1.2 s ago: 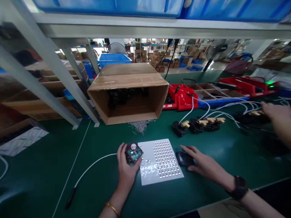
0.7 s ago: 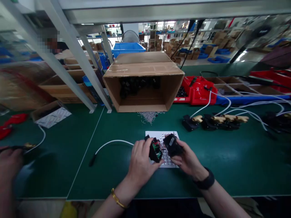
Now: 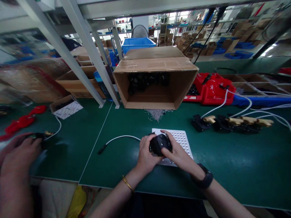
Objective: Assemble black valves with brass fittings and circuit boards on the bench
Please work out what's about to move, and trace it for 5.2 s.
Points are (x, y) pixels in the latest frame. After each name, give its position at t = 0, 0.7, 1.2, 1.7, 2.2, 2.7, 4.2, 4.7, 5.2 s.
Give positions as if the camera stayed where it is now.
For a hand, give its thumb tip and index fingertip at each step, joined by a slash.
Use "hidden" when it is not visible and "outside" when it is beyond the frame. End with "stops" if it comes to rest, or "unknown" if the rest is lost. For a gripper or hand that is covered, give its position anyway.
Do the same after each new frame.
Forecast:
black valve with brass fitting and white cable: (158, 146) (152, 143) (152, 141) (155, 139) stops
black plastic valve cover: (162, 144) (153, 144) hidden hidden hidden hidden hidden hidden hidden
black tweezers: hidden (167, 140) (165, 126) (164, 117) (167, 120) (170, 124) (168, 126) (163, 131) (166, 115)
left hand: (162, 154)/(155, 137) (158, 155)/(146, 135) (156, 148)/(151, 136) (148, 144)/(151, 133) (149, 118)/(150, 118) (147, 130)/(147, 130) (144, 136)/(147, 127) (153, 146)/(152, 135) (146, 125)/(148, 121)
right hand: (161, 149)/(159, 135) (156, 148)/(156, 138) (165, 144)/(157, 142) (160, 120)/(162, 121) (162, 120)/(161, 120) (163, 129)/(162, 130) (164, 129)/(162, 129) (163, 132)/(160, 132) (165, 119)/(164, 117)

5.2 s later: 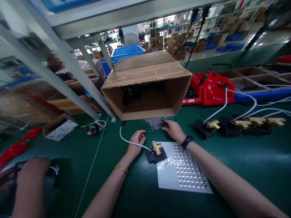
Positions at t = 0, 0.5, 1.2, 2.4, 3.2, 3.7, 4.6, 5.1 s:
black valve with brass fitting and white cable: (156, 154) (156, 154) (156, 154) (156, 151) (195, 141) (201, 135) (202, 127) (202, 127)
black tweezers: (165, 125) (171, 127) (170, 164) hidden hidden hidden hidden hidden
left hand: (144, 139)/(146, 135) (140, 144)/(141, 144) (153, 165)/(154, 166) (153, 159)/(148, 163) (199, 104)/(199, 95) (206, 148)/(198, 125) (192, 134)/(193, 123) (94, 136)/(89, 125)
right hand: (164, 129)/(163, 127) (169, 130)/(167, 130) (170, 164)/(167, 163) (173, 166)/(165, 164) (190, 148)/(195, 140) (282, 134)/outside unknown

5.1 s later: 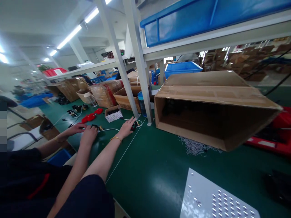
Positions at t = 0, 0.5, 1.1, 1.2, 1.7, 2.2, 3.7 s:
black valve with brass fitting and white cable: (133, 125) (134, 149) (170, 181) (172, 175) outside (205, 209) (186, 180)
black tweezers: hidden outside (190, 185) (202, 187) (267, 213) (249, 206) (220, 195)
left hand: (135, 130)/(134, 120) (132, 142)/(137, 147) (174, 199)/(167, 164) (177, 194)/(170, 161) outside/(210, 214) outside/(214, 187) (195, 199)/(184, 167)

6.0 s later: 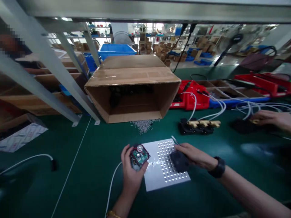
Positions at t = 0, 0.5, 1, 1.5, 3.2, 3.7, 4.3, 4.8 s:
black valve with brass fitting and white cable: (139, 156) (147, 164) (155, 170) (155, 169) (144, 168) (148, 171) stops
black plastic valve cover: (179, 161) (182, 165) (162, 168) (161, 167) hidden hidden hidden hidden
black tweezers: (175, 141) (182, 150) hidden hidden hidden (156, 128) (151, 133) (153, 134)
left hand: (144, 161)/(134, 148) (156, 174)/(142, 153) (162, 182)/(152, 159) (165, 186)/(152, 161) (102, 140)/(101, 136) (140, 137)/(142, 135) (133, 146)/(131, 145) (130, 158)/(128, 157)
right hand: (174, 144)/(180, 154) (180, 158)/(172, 156) (162, 168)/(155, 157) (161, 161)/(154, 154) (160, 173)/(149, 171) (159, 133)/(156, 127) (151, 138)/(151, 136) (155, 137)/(155, 138)

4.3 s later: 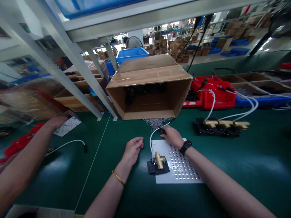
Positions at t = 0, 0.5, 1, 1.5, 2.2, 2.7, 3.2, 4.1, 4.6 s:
black tweezers: (163, 131) (164, 131) (177, 146) (171, 148) (169, 160) (163, 137) (159, 121) (181, 131) (183, 161)
left hand: (144, 140)/(143, 139) (141, 150)/(139, 149) (148, 155)/(148, 154) (149, 158)/(149, 158) (148, 161)/(155, 161) unknown
right hand: (162, 136)/(162, 133) (166, 135)/(166, 136) (169, 153)/(169, 152) (166, 155)/(164, 155) (172, 163)/(161, 158) unknown

